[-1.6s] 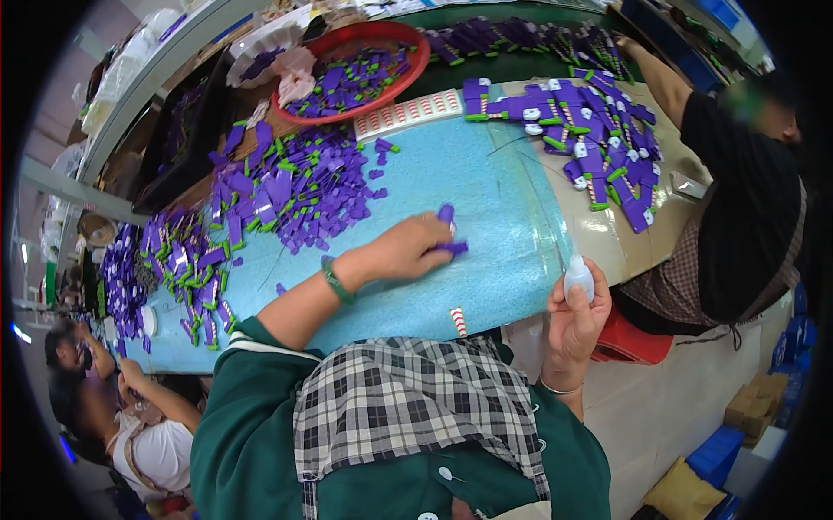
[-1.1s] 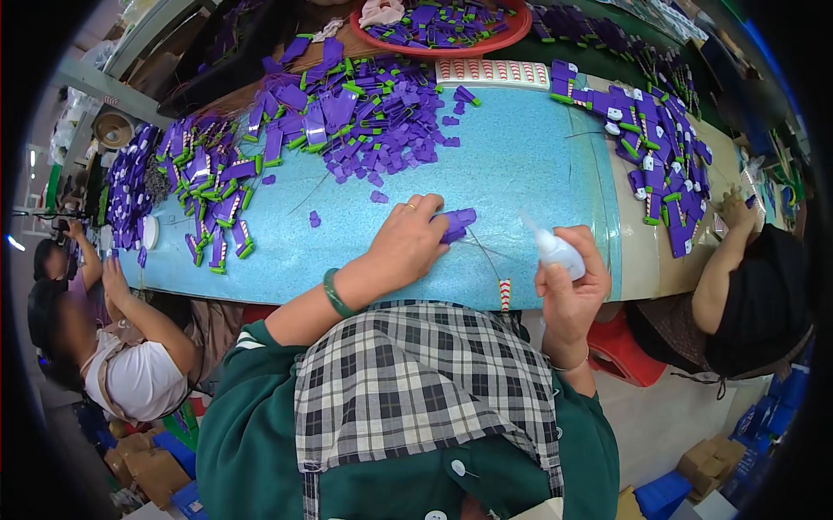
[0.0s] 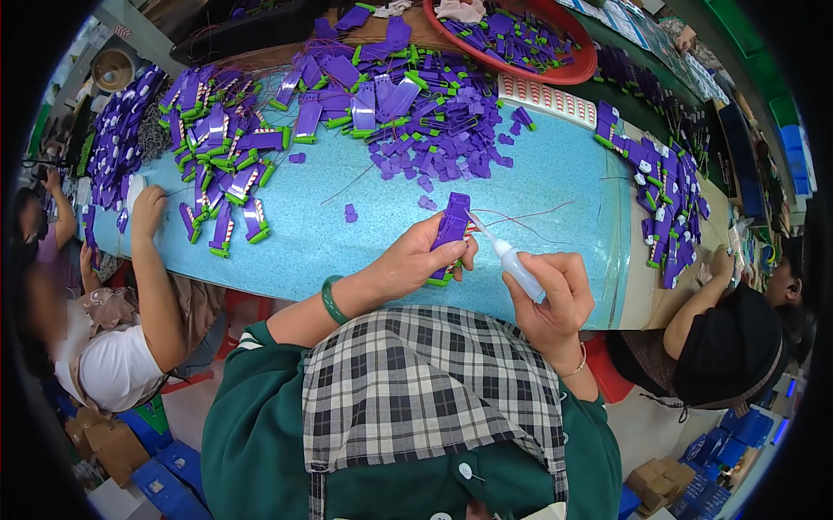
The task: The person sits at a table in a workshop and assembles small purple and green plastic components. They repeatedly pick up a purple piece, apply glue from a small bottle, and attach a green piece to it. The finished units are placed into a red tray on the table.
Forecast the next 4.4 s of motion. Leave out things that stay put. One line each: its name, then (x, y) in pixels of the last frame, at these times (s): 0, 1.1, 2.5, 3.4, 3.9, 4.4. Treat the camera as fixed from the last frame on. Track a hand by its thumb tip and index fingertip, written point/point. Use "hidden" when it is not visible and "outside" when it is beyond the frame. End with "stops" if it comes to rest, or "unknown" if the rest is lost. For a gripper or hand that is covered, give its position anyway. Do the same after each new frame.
small white glue bottle: (521, 272) (514, 280) (520, 281) (536, 249) (568, 245) (563, 128)
purple and green plastic piece with wires: (450, 237) (446, 229) (423, 200) hidden hidden hidden
pale pink cloth: (461, 8) (461, 8) (461, 8) (461, 8) outside (528, 84)
left hand: (468, 243)/(478, 231) (462, 231)/(476, 209) (433, 205)/(436, 181) (245, 74)/(239, 49) outside (509, 56)/(526, 48)
right hand: (510, 273)/(523, 252) (502, 282)/(516, 264) (507, 283)/(521, 266) (522, 255)/(541, 234) (565, 249)/(571, 225) (561, 123)/(565, 100)

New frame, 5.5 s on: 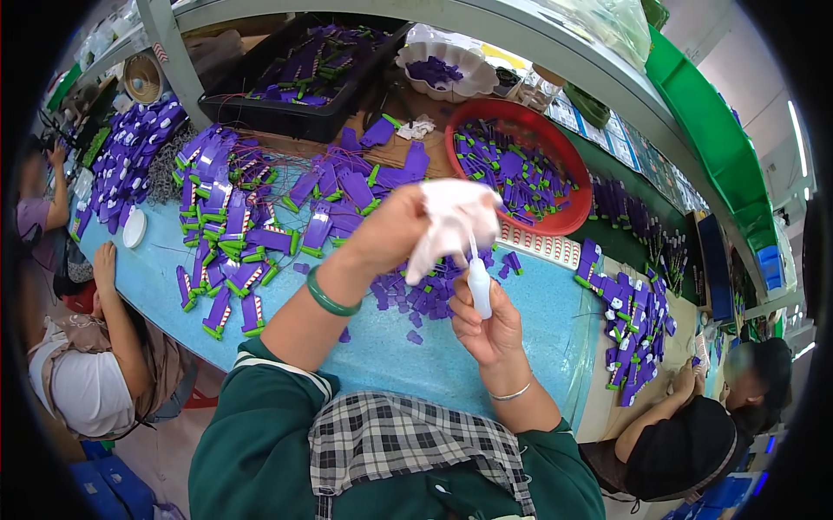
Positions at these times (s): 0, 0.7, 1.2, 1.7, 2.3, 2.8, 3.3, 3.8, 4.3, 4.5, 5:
small white glue bottle: (479, 287) (473, 289) (471, 290) (554, 209) outside outside outside outside outside outside hidden
pale pink cloth: (452, 224) (456, 232) (459, 228) (378, 153) (350, 165) (385, 171) (498, 195) (468, 100) (474, 105) stops
pile of purple and green plastic pieces: (345, 188) (345, 188) (345, 188) (345, 188) (345, 188) (345, 188) (345, 188) (345, 188) (329, 205) (343, 195) (373, 217)
left hand: (465, 216)/(481, 203) (451, 211)/(472, 212) (454, 209)/(467, 201) (335, 131)/(359, 116) (339, 132)/(365, 108) (380, 150)/(400, 122) (452, 222)/(465, 178) (468, 314)/(485, 294) (466, 293)/(478, 272) (394, 227)/(397, 206) (287, 215)/(281, 204)
right hand: (496, 281)/(464, 273) (489, 281)/(458, 276) (490, 284)/(460, 279) (565, 210)/(557, 187) outside outside (504, 173)/(491, 167) (467, 96)/(491, 75) (314, 205)/(305, 189) (317, 202)/(309, 181) (331, 242)/(332, 214)

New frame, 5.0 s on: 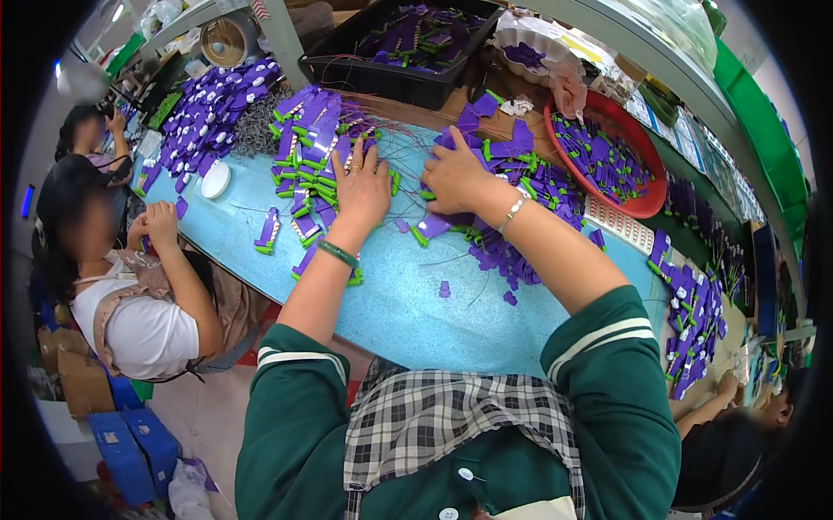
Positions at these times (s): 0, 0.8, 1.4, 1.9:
pile of purple and green plastic pieces: (484, 179) (517, 225) (531, 245) (547, 246)
left hand: (389, 175)/(382, 165) (401, 206)/(405, 193) (442, 315)/(447, 273) (468, 270)/(482, 255)
right hand: (432, 204)/(433, 178) (466, 304)/(454, 274) (486, 285)/(479, 263) (514, 334)/(510, 311)

